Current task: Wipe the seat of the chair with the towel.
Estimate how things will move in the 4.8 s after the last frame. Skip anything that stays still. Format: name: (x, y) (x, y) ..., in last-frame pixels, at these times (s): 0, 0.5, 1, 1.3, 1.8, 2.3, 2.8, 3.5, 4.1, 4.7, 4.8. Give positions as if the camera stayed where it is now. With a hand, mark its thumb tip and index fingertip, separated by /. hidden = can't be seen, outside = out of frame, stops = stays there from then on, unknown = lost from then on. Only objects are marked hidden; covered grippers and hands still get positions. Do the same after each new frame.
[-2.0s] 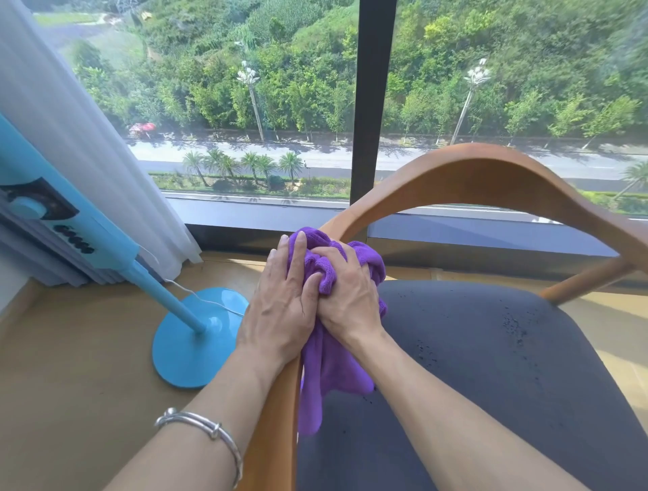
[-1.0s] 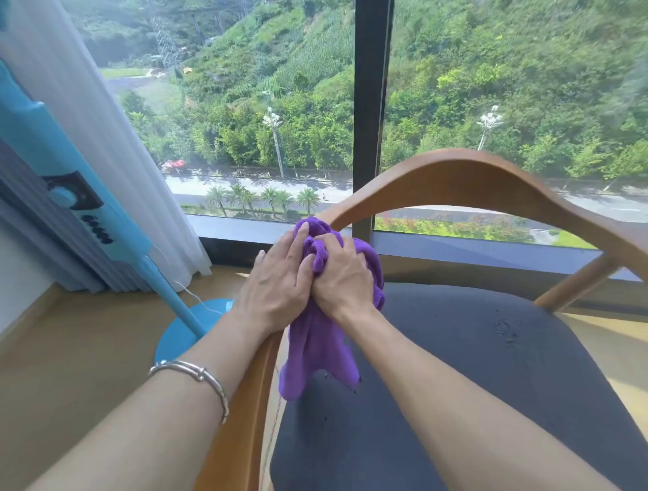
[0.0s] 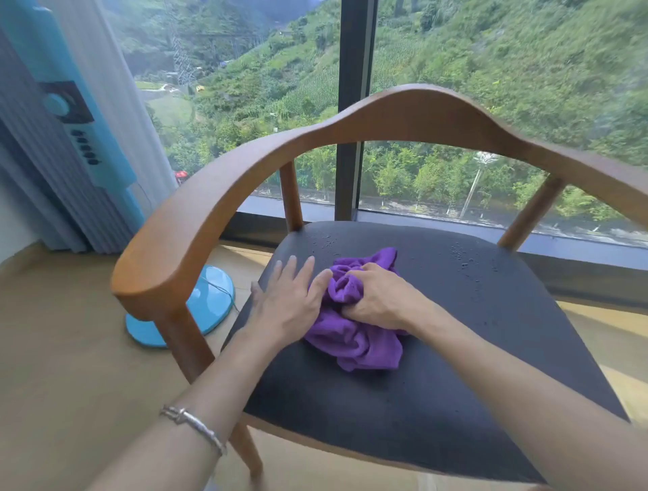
purple towel: (356, 314) (344, 311) (351, 303) (325, 321) (279, 340) (306, 285) (282, 349) (303, 310) (339, 265) (356, 351) (360, 357)
left hand: (328, 274)/(312, 254) (299, 292)/(270, 266) (357, 231)/(332, 181) (257, 171)/(255, 144) (260, 181)/(270, 154) (247, 188)/(279, 185) (255, 192)/(278, 190) (254, 187)/(281, 193) (250, 192)/(277, 198) (271, 210)/(273, 185) (290, 208)/(280, 181)
right hand: (341, 308)/(349, 300) (305, 306)/(316, 270) (304, 280)/(315, 252) (290, 310)/(298, 280) (249, 340)/(252, 298) (280, 258)/(287, 238) (244, 336)/(248, 302) (280, 293)/(287, 266) (318, 239)/(333, 223) (327, 315)/(332, 284) (332, 323)/(337, 291)

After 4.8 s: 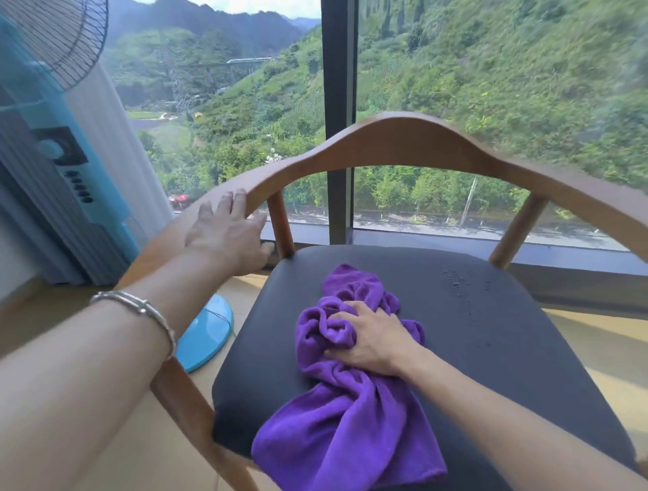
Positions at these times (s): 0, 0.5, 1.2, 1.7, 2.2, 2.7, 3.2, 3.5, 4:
purple towel: (351, 385) (396, 342) (394, 343) (371, 368) (376, 377) (475, 395) (439, 401) (410, 383) (491, 405)
left hand: (273, 240)/(264, 213) (316, 316)/(311, 289) (319, 323)/(312, 299) (325, 342)/(315, 304) (322, 342)/(315, 308) (328, 344)/(313, 314) (327, 342)/(314, 313) (327, 343)/(315, 311) (324, 344)/(311, 316)
right hand: (322, 352)/(327, 317) (377, 309)/(380, 283) (376, 317)/(376, 290) (330, 373)/(349, 313) (349, 368)/(351, 336) (437, 376)/(443, 334) (421, 426)/(417, 370) (365, 425)/(370, 377) (490, 398)/(493, 355)

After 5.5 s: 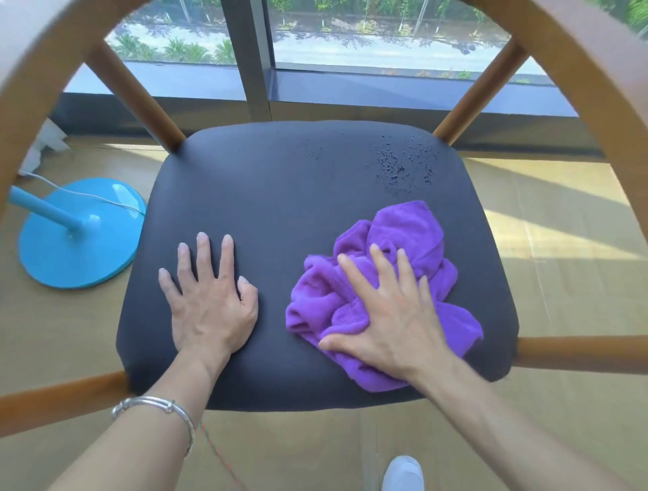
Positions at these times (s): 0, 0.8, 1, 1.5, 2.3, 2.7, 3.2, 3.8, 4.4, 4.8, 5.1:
purple towel: (383, 294) (445, 226) (382, 197) (369, 207) (380, 191) (285, 162) (411, 155) (329, 148) (363, 152) (354, 152) (422, 162)
left hand: (240, 281)/(222, 243) (263, 260)/(248, 228) (261, 263)/(246, 230) (260, 265)/(246, 231) (272, 152)/(262, 109) (231, 154)/(210, 140) (273, 167)/(245, 132) (267, 168)/(244, 131) (271, 185)/(249, 145) (279, 195)/(249, 143) (277, 197)/(253, 148)
right hand: (322, 340)/(342, 250) (428, 199)/(442, 185) (345, 187)/(351, 161) (355, 201)/(354, 159) (341, 196)/(347, 150) (243, 154)/(245, 118) (401, 138)/(405, 112) (310, 136)/(305, 106) (336, 135)/(335, 113) (339, 136)/(335, 117) (411, 148)/(411, 123)

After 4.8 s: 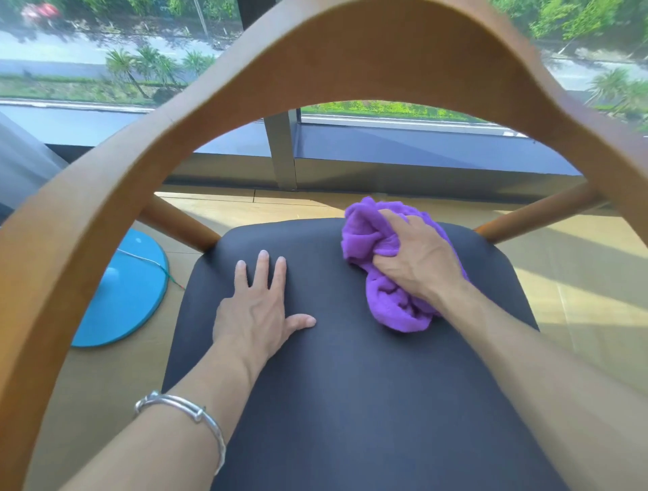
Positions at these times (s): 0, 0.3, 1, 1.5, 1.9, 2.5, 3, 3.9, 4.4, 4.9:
purple towel: (397, 263) (470, 277) (383, 273) (270, 289) (230, 420) (399, 256) (374, 297) (354, 275) (494, 280) (490, 291)
left hand: (316, 314)/(284, 251) (313, 312)/(288, 254) (279, 326)/(268, 269) (206, 271)/(190, 228) (209, 274)/(193, 224) (270, 296)/(247, 254) (270, 319)/(264, 276) (305, 312)/(284, 256) (307, 313)/(287, 253) (298, 299)/(271, 246)
right hand: (382, 249)/(375, 220) (460, 263)/(457, 229) (363, 269)/(354, 234) (200, 295)/(208, 264) outside/(134, 460) (377, 245)/(374, 231) (360, 304)/(344, 273) (321, 270)/(313, 244) (486, 275)/(476, 240) (479, 281)/(481, 244)

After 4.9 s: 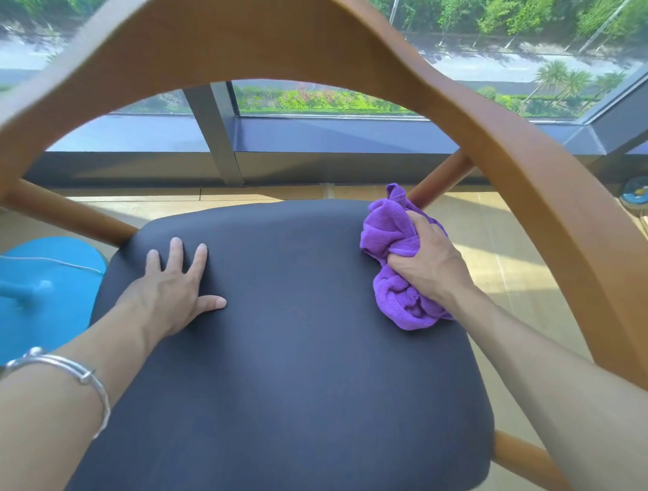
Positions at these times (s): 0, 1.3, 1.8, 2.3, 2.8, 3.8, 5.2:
purple towel: (403, 259) (315, 259) (166, 328) (199, 325) (297, 281) (331, 286) (313, 373)
left hand: (221, 284)/(190, 234) (176, 367)/(117, 305) (96, 278)/(99, 268) (61, 332)/(52, 309) (77, 332)/(83, 313) (162, 372)/(156, 315) (212, 354)/(190, 301)
right hand: (392, 250)/(393, 216) (299, 263)/(294, 236) (84, 353)/(96, 312) (172, 337)/(162, 307) (266, 286)/(261, 257) (319, 292)/(302, 279) (250, 449)/(246, 354)

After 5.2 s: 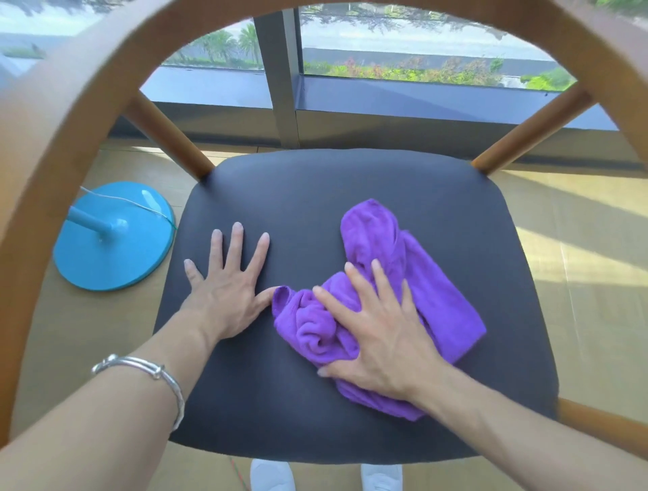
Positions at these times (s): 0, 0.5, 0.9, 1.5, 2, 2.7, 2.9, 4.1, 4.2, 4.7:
purple towel: (380, 309) (408, 215) (420, 299) (422, 249) (437, 331) (419, 224) (418, 332) (395, 325) (416, 283) (470, 241)
left hand: (281, 284)/(262, 233) (282, 287)/(262, 236) (283, 284)/(260, 236) (284, 292)/(269, 254) (286, 292)/(271, 254) (287, 294)/(272, 254) (287, 294)/(271, 254) (287, 299)/(269, 255) (287, 293)/(270, 253) (287, 292)/(272, 254)
right hand: (317, 366)/(316, 284) (383, 201)/(386, 155) (371, 325)/(371, 267) (400, 237)/(409, 193) (361, 369)/(384, 282) (371, 231)/(380, 183) (362, 364)/(369, 300) (353, 359)/(373, 302) (384, 296)/(403, 248) (455, 249)/(474, 210)

